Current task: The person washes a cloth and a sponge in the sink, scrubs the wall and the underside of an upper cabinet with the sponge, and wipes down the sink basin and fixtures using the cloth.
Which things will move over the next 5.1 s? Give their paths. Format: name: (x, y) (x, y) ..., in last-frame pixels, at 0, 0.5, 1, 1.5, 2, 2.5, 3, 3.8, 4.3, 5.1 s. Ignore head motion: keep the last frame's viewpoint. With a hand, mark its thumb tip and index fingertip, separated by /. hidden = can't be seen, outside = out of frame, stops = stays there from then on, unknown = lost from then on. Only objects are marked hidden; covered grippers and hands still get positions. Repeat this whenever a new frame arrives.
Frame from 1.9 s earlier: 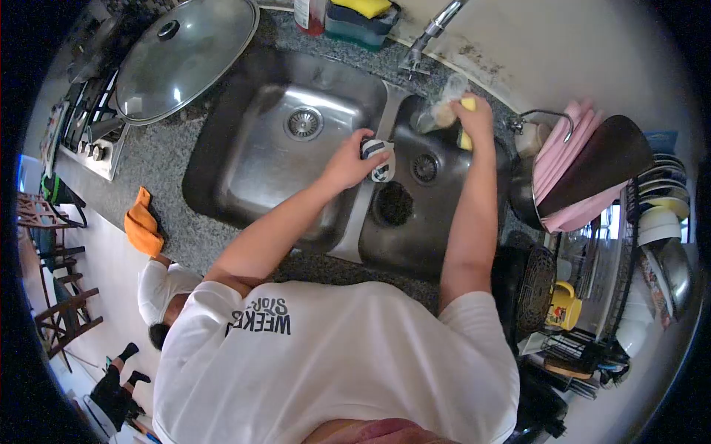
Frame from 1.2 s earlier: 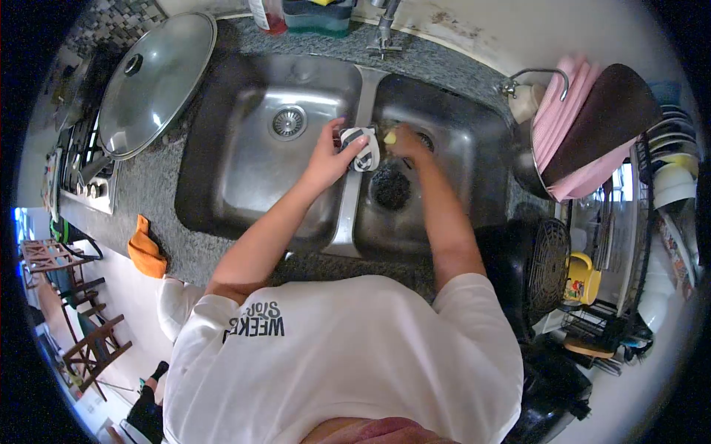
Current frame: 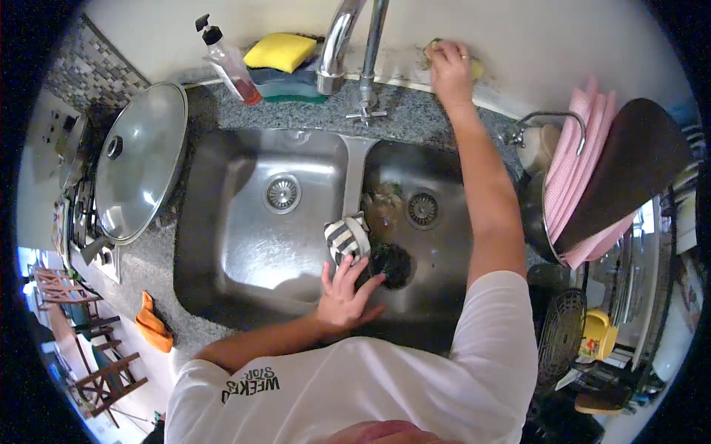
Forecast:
yellow and green sponge: (458, 60) (451, 86) (427, 82) (212, 108) (210, 62) (378, 180) (444, 66) (448, 72) (436, 67) (419, 58)
left hand: (380, 308)/(379, 278) (381, 309)/(381, 278) (366, 305)/(361, 299) (168, 53)/(181, 10) (185, 52)/(203, 18) (252, 215)/(209, 165) (379, 321)/(390, 292) (385, 263)/(386, 232) (378, 258)/(382, 236) (374, 252)/(379, 229)
right hand: (431, 67)/(427, 57) (428, 86)/(423, 78) (440, 65)/(444, 59) (220, 62)/(209, 76) (223, 23)/(211, 34) (394, 138)/(360, 148) (423, 74)/(422, 64) (428, 75)/(425, 66) (415, 69)/(412, 59) (425, 65)/(424, 61)

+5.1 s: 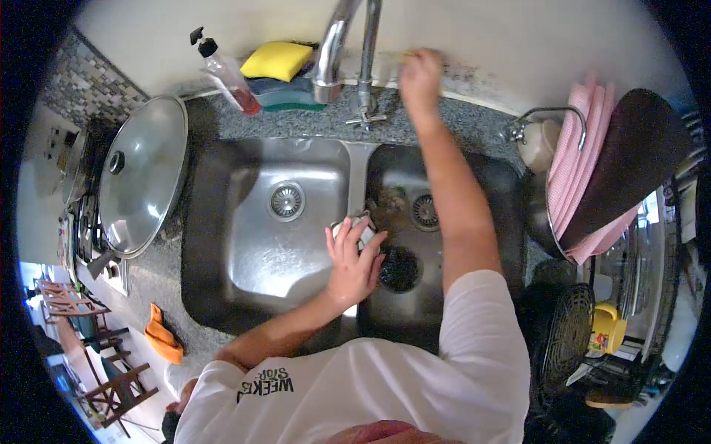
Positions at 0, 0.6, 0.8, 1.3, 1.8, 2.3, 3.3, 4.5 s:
yellow and green sponge: (416, 60) (459, 83) (443, 83) (471, 83) (405, 74) (416, 71) (433, 83) (482, 79)
right hand: (422, 67)/(421, 62) (469, 76)/(472, 74) (456, 75)/(457, 72) (481, 73)/(483, 75) (426, 68)/(428, 70) (421, 64)/(420, 61) (407, 90)/(406, 88) (479, 71)/(484, 69)

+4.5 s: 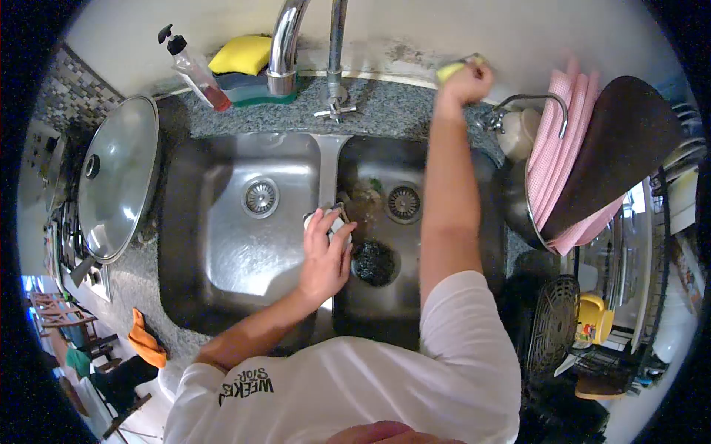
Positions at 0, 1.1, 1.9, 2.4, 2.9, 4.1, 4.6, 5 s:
yellow and green sponge: (458, 68) (391, 61) (377, 76) (375, 67) (382, 61) (456, 84) (444, 86) (447, 83)
black and white striped cloth: (329, 224) (329, 224) (325, 255) (354, 264) stops
round tub with steel scourer: (374, 263) (374, 263) (374, 263) (374, 263) (374, 263) (374, 263) (384, 266) (419, 288)
left hand: (344, 247)/(351, 225) (352, 258)/(348, 245) (343, 259)/(336, 244) (365, 226)/(353, 183) (368, 244)/(381, 202) (375, 167)/(378, 124) (362, 278)/(389, 245) (409, 313)/(415, 266)
right hand: (455, 59)/(460, 57) (402, 46)/(401, 46) (398, 68)/(400, 70) (395, 52)/(398, 53) (406, 49)/(406, 53) (439, 79)/(437, 72) (424, 86)/(422, 80) (431, 85)/(429, 79)

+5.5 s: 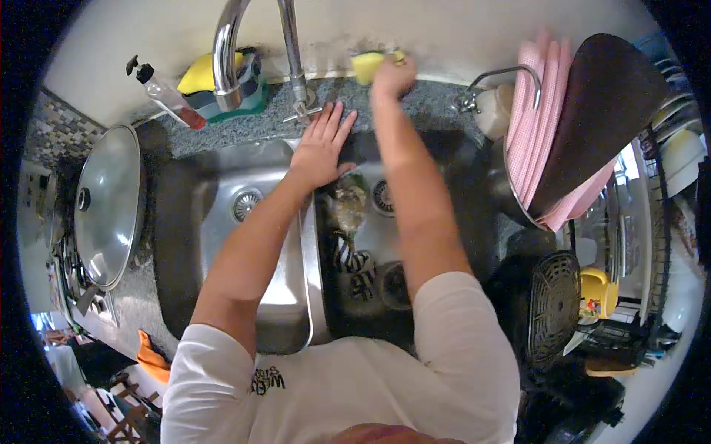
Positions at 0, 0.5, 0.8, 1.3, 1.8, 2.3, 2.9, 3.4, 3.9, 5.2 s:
yellow and green sponge: (373, 67) (417, 67) (396, 57) (363, 72) (347, 62) (341, 68) (339, 56) (331, 63) (323, 69) (385, 87)
right hand: (397, 56)/(406, 55) (430, 63)/(435, 60) (407, 47)/(416, 42) (368, 66)/(368, 60) (360, 42)/(363, 39) (364, 55)/(366, 60) (362, 41)/(363, 45) (351, 44)/(353, 48) (340, 51)/(345, 52) (370, 103)/(390, 75)

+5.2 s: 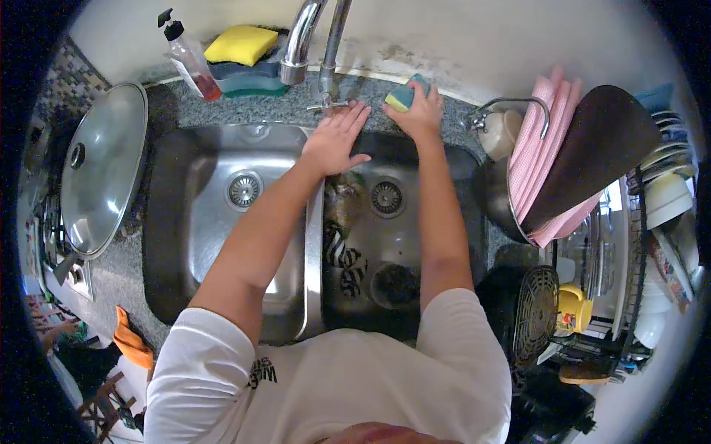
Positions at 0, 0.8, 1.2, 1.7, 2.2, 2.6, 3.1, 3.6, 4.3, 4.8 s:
yellow and green sponge: (407, 94) (398, 87) (456, 91) (425, 69) (379, 138) (221, 301) (187, 303) (197, 275) (193, 272) (193, 272)
chrome cross tap handle: (328, 105) (328, 105) (328, 105) (328, 105) (328, 105) (325, 107) (307, 112) (325, 107) stops
left hand: (367, 156)/(368, 107) (366, 155)/(368, 106) (366, 154)/(369, 108) (365, 155)/(368, 110) (332, 183)/(315, 151) (236, 291)/(224, 257) (196, 298)/(184, 273) (197, 274)/(199, 253) (285, 172)/(286, 183) (292, 169)/(302, 173)
right hand: (390, 107)/(414, 84) (385, 96)/(416, 73) (437, 79)/(485, 84) (422, 73)/(446, 55) (382, 125)/(408, 101) (347, 94)/(329, 110) (307, 93)/(318, 95) (335, 90)/(327, 96) (260, 153)/(261, 162) (366, 236)/(378, 232)

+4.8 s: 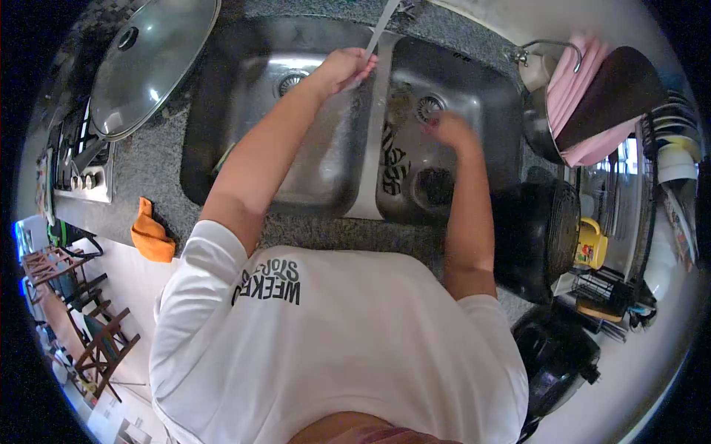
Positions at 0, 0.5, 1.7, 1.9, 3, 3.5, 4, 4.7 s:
orange cloth: (151, 234) (151, 234) (347, 129) (346, 134) outside (528, 16) outside (424, 12)
left hand: (367, 54)/(374, 58) (353, 124)/(346, 122) (343, 102)/(352, 101) (346, 108)/(353, 108) (292, 91)/(300, 88) (282, 118)/(299, 116) (301, 125)/(297, 112) (317, 135)/(310, 121)
right hand: (422, 126)/(431, 126) (368, 63)/(364, 63) (395, 12)/(419, 12) outside/(415, 12) outside (525, 13)/(534, 16) outside (418, 14)/(420, 7)

